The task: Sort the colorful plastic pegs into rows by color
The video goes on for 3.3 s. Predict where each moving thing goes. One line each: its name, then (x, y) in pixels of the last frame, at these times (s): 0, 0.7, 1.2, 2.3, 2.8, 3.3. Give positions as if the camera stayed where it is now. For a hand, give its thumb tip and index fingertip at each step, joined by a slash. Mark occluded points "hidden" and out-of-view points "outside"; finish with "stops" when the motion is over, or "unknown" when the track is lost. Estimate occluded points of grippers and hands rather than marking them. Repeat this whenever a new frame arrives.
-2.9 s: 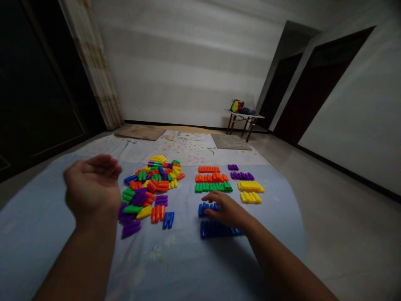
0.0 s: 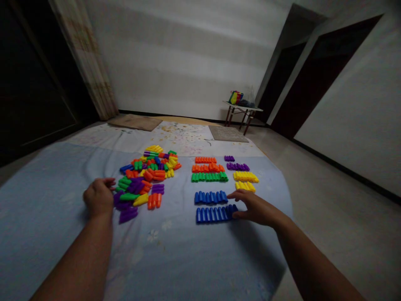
orange three-peg block: (155, 201) (151, 205) (149, 208) (156, 214) (205, 163) (202, 163)
right hand: (234, 215)/(226, 198) (156, 207)/(144, 200) (144, 217)/(157, 204) (154, 224)/(151, 209) (202, 169)/(199, 159) (202, 168)/(198, 160)

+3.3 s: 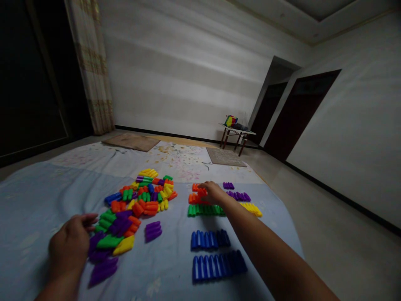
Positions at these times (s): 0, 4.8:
right hand: (203, 199)/(198, 188) (215, 194)/(212, 192)

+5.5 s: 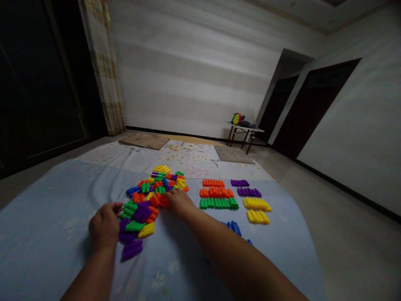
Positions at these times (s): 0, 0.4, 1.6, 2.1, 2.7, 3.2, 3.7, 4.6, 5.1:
orange peg block: (165, 201) (174, 223) (232, 188) (229, 191) stops
orange three-peg block: hidden hidden hidden hidden (152, 214) (152, 214) (151, 215) (175, 219) (181, 219)
yellow peg block: (147, 230) (147, 230) (147, 230) (147, 230) (147, 230) (147, 230) (147, 229) (167, 238) (173, 236)
right hand: (165, 206)/(162, 196) (171, 227)/(175, 217) (236, 190)/(228, 182) (235, 193)/(224, 188) (250, 201)/(244, 196) (252, 217)/(245, 212) (251, 216)/(244, 213) stops

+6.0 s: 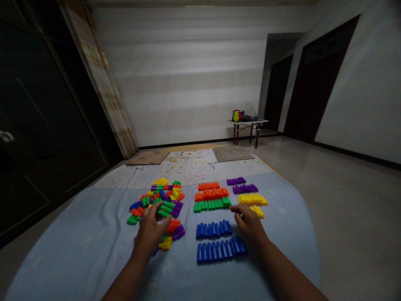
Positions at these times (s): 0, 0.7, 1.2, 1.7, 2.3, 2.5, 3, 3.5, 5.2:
green peg block: (165, 209) (190, 214) (183, 213) (201, 203) (213, 201) (214, 202) (198, 206) stops
purple peg block: (176, 208) (200, 216) (226, 200) (232, 193) (232, 192) (232, 193) (231, 195) (248, 189) (250, 179)
left hand: (171, 214)/(164, 202) (192, 221)/(188, 207) (184, 220)/(178, 208) (200, 208)/(199, 198) (214, 206)/(217, 197) (215, 206)/(217, 198) (205, 207)/(205, 205) (190, 220)/(190, 215) (193, 220)/(194, 215)
right hand: (237, 214)/(229, 210) (203, 218)/(198, 213) (231, 200)/(228, 194) (236, 195)/(234, 189) (237, 194)/(236, 188) (236, 195)/(235, 189) (235, 197)/(232, 191) (244, 189)/(243, 184) (251, 177)/(251, 179)

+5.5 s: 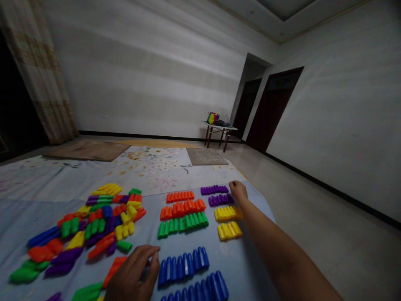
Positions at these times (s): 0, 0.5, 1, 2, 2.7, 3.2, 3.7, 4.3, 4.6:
orange three-peg block: (115, 270) (115, 270) (115, 270) (126, 262) (133, 249) (160, 196) (164, 197) stops
left hand: (158, 260)/(160, 250) (161, 268)/(166, 262) (115, 258)/(116, 250) (130, 261)/(122, 252) (128, 257)/(129, 244) (157, 200)/(159, 192) (157, 200)/(159, 196) (161, 203)/(163, 196) (162, 196)/(160, 189)
right hand: (230, 183)/(228, 185) (230, 209)/(225, 210) (225, 223)/(221, 220) (226, 222)/(220, 220) (224, 219)/(219, 218) stops

